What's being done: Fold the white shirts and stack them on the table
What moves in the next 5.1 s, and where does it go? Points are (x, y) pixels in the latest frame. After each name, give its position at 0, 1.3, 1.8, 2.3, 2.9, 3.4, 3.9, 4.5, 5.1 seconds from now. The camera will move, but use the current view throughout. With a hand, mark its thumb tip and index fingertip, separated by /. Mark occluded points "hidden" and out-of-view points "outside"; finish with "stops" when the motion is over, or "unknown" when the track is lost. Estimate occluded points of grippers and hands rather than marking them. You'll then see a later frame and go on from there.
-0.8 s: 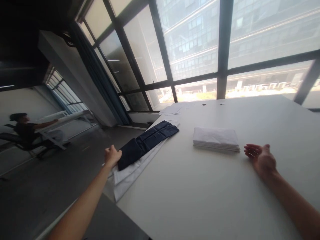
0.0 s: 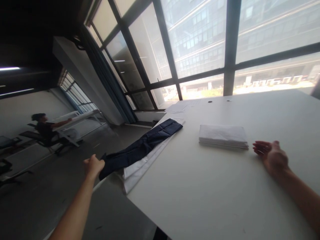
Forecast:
navy blue garment: (140, 148) (164, 138) stops
white garment: (223, 134) (225, 126) (185, 130) (153, 132) (154, 135) (145, 142) stops
white long-sleeved shirt: (223, 145) (223, 145) (223, 145) (223, 145) (223, 145) (223, 145) (228, 132) (226, 133) (221, 142)
left hand: (103, 159)/(99, 151) (212, 122)/(212, 126) unknown
right hand: (277, 141)/(257, 143) (272, 137)/(257, 141) (271, 138)/(257, 142) (271, 141)/(256, 142) (271, 143)/(257, 144) (271, 139)/(256, 142) (270, 136)/(258, 141) (269, 138)/(260, 139) (223, 157)/(223, 151)

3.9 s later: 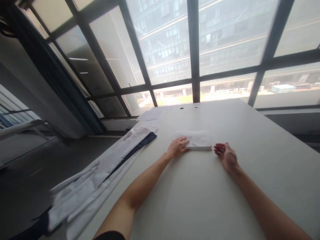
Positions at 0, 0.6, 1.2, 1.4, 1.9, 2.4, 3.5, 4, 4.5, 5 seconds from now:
white long-sleeved shirt: (194, 141) (190, 143) (186, 154) (181, 153) (175, 152) (185, 150) (186, 165) (202, 164) (202, 167) (200, 166)
left hand: (189, 149)/(190, 142) (171, 120)/(173, 126) (177, 148)/(175, 144) (163, 139)/(163, 140) (157, 143)/(160, 141) (166, 151)/(167, 145) (167, 151)/(170, 146) (185, 167)/(184, 161) (186, 170)/(190, 161) (190, 174)/(192, 161)
right hand: (226, 140)/(218, 145) (225, 142)/(219, 144) (192, 166)/(191, 160) (190, 173)/(189, 162) (193, 166)/(195, 169) (239, 157)/(239, 162) (201, 172)/(203, 163) (221, 148)/(220, 146) (212, 155)/(214, 151) (212, 153)/(212, 147)

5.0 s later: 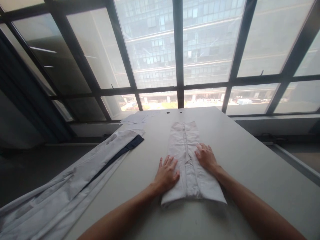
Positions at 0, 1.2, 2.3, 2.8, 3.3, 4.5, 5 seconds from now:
white long-sleeved shirt: (187, 160) (192, 159) (195, 159) (198, 158) (199, 158) (191, 158) (192, 159)
left hand: (178, 172)/(179, 160) (178, 172)/(182, 161) (178, 170)/(183, 161) (180, 171)/(186, 167) (190, 158)/(192, 154) (168, 146)/(168, 144) (174, 151)/(173, 144)
right hand: (196, 151)/(196, 146) (212, 151)/(213, 142) (206, 153)/(209, 146) (209, 152)/(212, 145) unknown

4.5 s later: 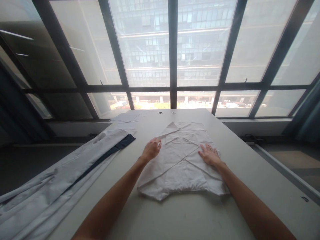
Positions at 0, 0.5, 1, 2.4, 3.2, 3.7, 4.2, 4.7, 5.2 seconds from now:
white long-sleeved shirt: (182, 157) (183, 158) (186, 170) (186, 171) (189, 158) (188, 157) (187, 158) (187, 154) (188, 158)
left hand: (160, 145)/(160, 144) (166, 150)/(165, 144) (167, 161)/(166, 152) (164, 167)/(166, 157) (173, 161)/(173, 153) (172, 161)/(173, 153) (170, 159)/(173, 150) (172, 163)/(178, 153) (171, 164)/(179, 159)

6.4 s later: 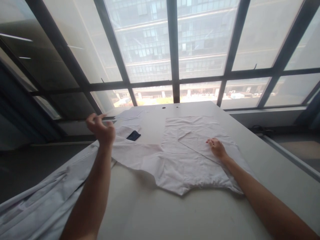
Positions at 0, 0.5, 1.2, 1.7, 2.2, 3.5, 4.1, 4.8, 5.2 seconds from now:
white long-sleeved shirt: (193, 153) (194, 153) (191, 154) (190, 153) (194, 153) (195, 152) (196, 150) (200, 153) (196, 152)
left hand: (109, 122)/(106, 116) (174, 154)/(174, 146) (175, 154)/(176, 147) (175, 154)/(176, 146) (175, 153)/(176, 146) (174, 152)/(176, 146) (189, 168)/(188, 165) (200, 185)/(208, 184) (200, 186)/(206, 172)
right hand: (209, 140)/(206, 143) (208, 141)/(206, 144) (194, 152)/(191, 145) (194, 150)/(192, 144) unknown

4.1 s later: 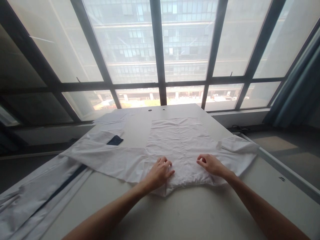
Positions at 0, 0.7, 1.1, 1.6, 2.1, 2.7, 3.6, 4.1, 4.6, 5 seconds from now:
white long-sleeved shirt: (179, 153) (181, 155) (180, 154) (181, 155) (181, 155) (181, 155) (181, 155) (181, 155) (183, 156) (183, 165)
left hand: (174, 171)/(173, 168) (181, 188)/(189, 186) (184, 188)/(190, 173) stops
right hand: (197, 162)/(197, 163) (203, 167)/(198, 168) (187, 174)/(183, 162) (204, 147)/(196, 148) (220, 141)/(212, 139) (224, 140)/(216, 139) (199, 162)/(196, 153) (208, 158)/(207, 151) (200, 164)/(198, 154) (203, 173)/(200, 162)

